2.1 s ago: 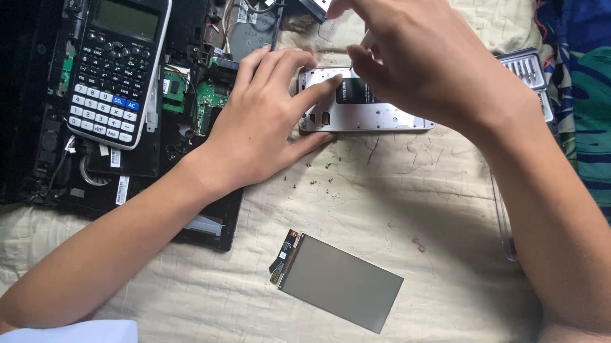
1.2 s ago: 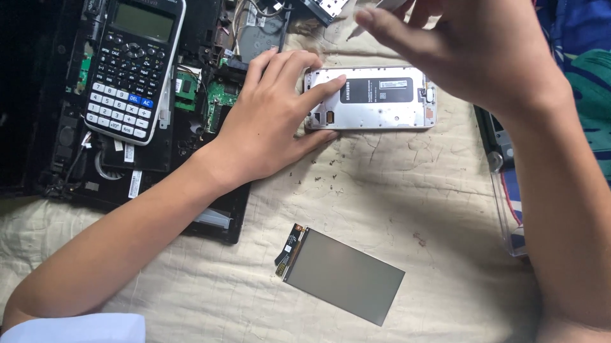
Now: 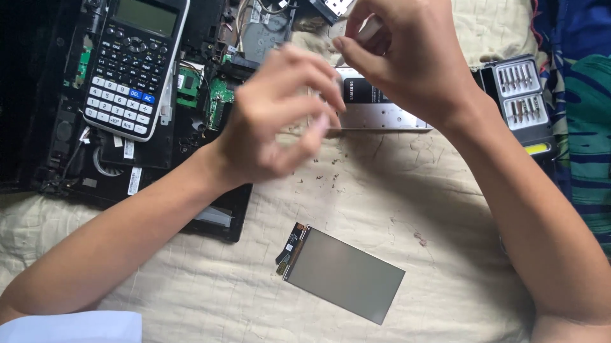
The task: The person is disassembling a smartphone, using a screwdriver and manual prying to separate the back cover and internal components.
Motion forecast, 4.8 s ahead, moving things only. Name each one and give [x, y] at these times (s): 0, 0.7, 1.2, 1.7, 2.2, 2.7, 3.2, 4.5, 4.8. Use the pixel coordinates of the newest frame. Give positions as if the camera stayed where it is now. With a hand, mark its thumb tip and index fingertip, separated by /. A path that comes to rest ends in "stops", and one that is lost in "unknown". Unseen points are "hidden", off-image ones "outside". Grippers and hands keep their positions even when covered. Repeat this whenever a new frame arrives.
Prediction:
slim silver precision screwdriver: [365, 34] [348, 42] [336, 30] [335, 29] [334, 29] [336, 31] [335, 31] [340, 37] [338, 39]
left hand: [324, 114]/[329, 128] [340, 119]/[305, 71] [351, 123]/[308, 69] [354, 122]/[313, 59] [347, 121]/[306, 71] [345, 121]/[308, 69] [347, 122]/[310, 68] [348, 122]/[307, 72] [348, 121]/[309, 67]
right hand: [337, 41]/[352, 40] [340, 47]/[338, 46] [337, 29]/[330, 30] [344, 55]/[330, 41] [325, 24]/[320, 22] [321, 36]/[322, 32] [331, 45]/[312, 24] [326, 38]/[323, 39] [330, 51]/[319, 34]

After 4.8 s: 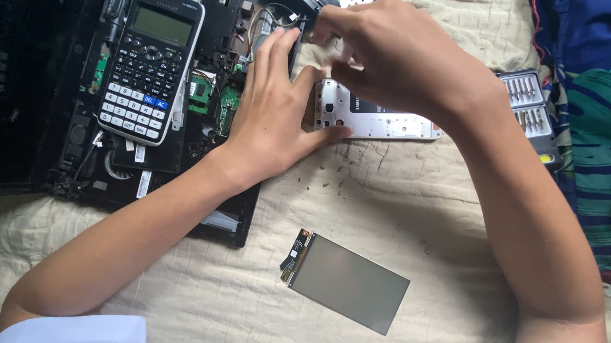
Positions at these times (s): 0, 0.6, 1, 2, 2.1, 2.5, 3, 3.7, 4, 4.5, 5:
silver Samsung smartphone body: [378, 110] [379, 109] [379, 110] [379, 112] [379, 112] [379, 112] [373, 119] [371, 123] stops
slim silver precision screwdriver: [347, 52] [344, 52] [346, 55] [354, 63] [372, 41] [354, 31] [337, 52] [333, 58] [333, 58] [331, 59] hidden
left hand: [355, 131]/[318, 78] [351, 119]/[318, 74] [348, 118]/[316, 82] [351, 111]/[337, 121] [353, 125]/[336, 134] [354, 163]/[352, 164] [356, 113]/[311, 64] [353, 127]/[308, 65] [351, 126]/[309, 72] [352, 124]/[315, 75] [351, 125]/[314, 77]
right hand: [339, 63]/[328, 47] [325, 56]/[324, 47] [352, 54]/[354, 69] [323, 87]/[332, 67] [346, 45]/[415, 94] [335, 37]/[331, 37] [336, 50]/[318, 43] [326, 55]/[320, 53] [328, 52]/[318, 49] [324, 53]/[319, 48] [328, 59]/[322, 56]

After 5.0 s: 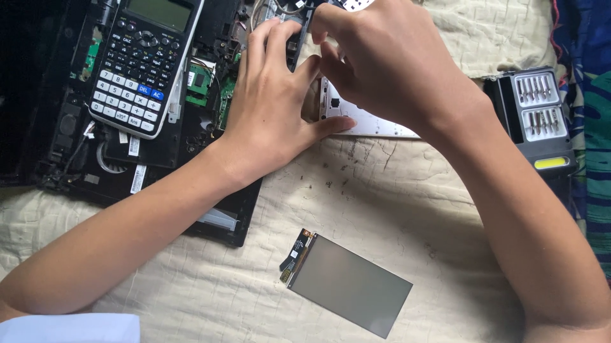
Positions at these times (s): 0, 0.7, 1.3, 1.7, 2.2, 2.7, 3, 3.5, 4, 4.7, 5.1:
silver Samsung smartphone body: [375, 120] [374, 122] [371, 122] [370, 125] [370, 125] [373, 128] [372, 126] [374, 127] [366, 130] [368, 126] [366, 125]
left hand: [358, 121]/[321, 69] [358, 121]/[323, 64] [356, 120]/[320, 62] [355, 123]/[314, 70] [355, 122]/[310, 76] [353, 123]/[307, 75] [355, 123]/[312, 75] [363, 121]/[307, 83] [352, 127]/[309, 78] [355, 125]/[310, 72] [353, 125]/[310, 84]
right hand: [337, 50]/[331, 46] [333, 47]/[335, 48] [317, 40]/[334, 45] [341, 50]/[318, 39] [345, 54]/[295, 15] [346, 68]/[291, 14] [319, 53]/[313, 31] [311, 53]/[337, 47] [326, 68]/[304, 31] [311, 57]/[325, 48] [331, 64]/[315, 41]

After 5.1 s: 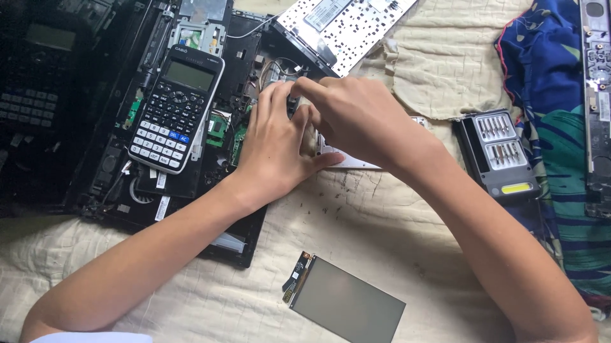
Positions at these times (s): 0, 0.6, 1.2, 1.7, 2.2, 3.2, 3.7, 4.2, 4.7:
silver Samsung smartphone body: [356, 160] [357, 161] [359, 160] [360, 162] [359, 162] [358, 161] [364, 157] [371, 151] [372, 147]
left hand: [343, 160]/[307, 128] [345, 159]/[308, 115] [346, 158]/[308, 112] [345, 159]/[311, 124] [344, 161]/[312, 128] [318, 137]/[309, 125] [317, 133]/[312, 120] [326, 133]/[314, 117] [314, 129]/[318, 120]
right hand: [323, 113]/[310, 96] [311, 107]/[314, 99] [302, 106]/[313, 95] [312, 118]/[303, 92] [319, 117]/[302, 88] [315, 118]/[296, 90] [321, 117]/[302, 94] [337, 115]/[312, 91] [334, 111]/[319, 84]

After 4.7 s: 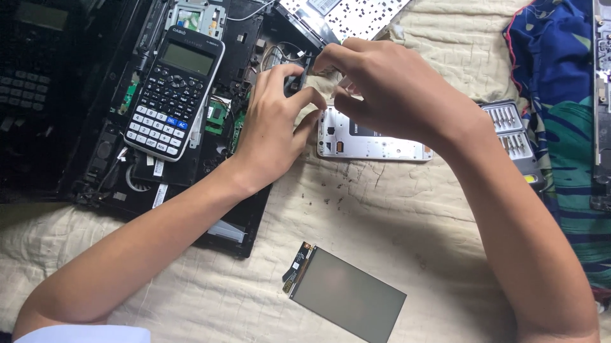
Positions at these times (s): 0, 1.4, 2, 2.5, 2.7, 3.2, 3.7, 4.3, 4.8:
slim silver precision screwdriver: [344, 84] [361, 61] [350, 61] [348, 59] [386, 82] [486, 141] [409, 144] [406, 151] [440, 165]
left hand: [316, 117]/[320, 107] [323, 107]/[311, 94] [302, 95]/[306, 96] [309, 99]/[310, 91] [296, 95]/[308, 103] [305, 100]/[309, 98] [353, 133]/[348, 127] [352, 193]/[341, 178] [343, 94]/[331, 102]
right hand: [337, 97]/[322, 69] [352, 69]/[338, 58] [343, 55]/[341, 48] [347, 56]/[336, 45] [438, 16]/[427, 29] [474, 131]/[466, 140] [398, 149]/[392, 139] [395, 149]/[386, 136] [401, 146]/[413, 161]

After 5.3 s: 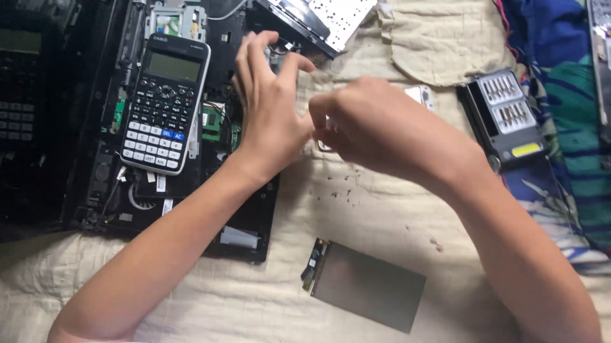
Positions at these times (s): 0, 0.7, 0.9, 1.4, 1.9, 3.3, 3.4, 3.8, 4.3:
silver Samsung smartphone body: [412, 97] [412, 97] [412, 97] [412, 97] [412, 97] [378, 110] [373, 108] [374, 109] [362, 124]
slim silver precision screwdriver: hidden hidden hidden hidden [371, 127] [461, 44] [450, 67] [470, 119] [460, 143]
left hand: [304, 103]/[307, 76] [295, 84]/[311, 74] [297, 75]/[311, 73] [307, 84]/[311, 76] [310, 86]/[321, 75] [354, 145]/[358, 79] [352, 139]/[359, 78] [327, 122]/[348, 79] [337, 149]/[364, 85]
right hand: [336, 124]/[339, 138] [324, 142]/[326, 133] [327, 144]/[329, 135] [318, 132]/[331, 125] [346, 131]/[344, 115] [419, 59]/[449, 72] [412, 103]/[434, 96] [429, 98]/[433, 102] [437, 106]/[443, 87]

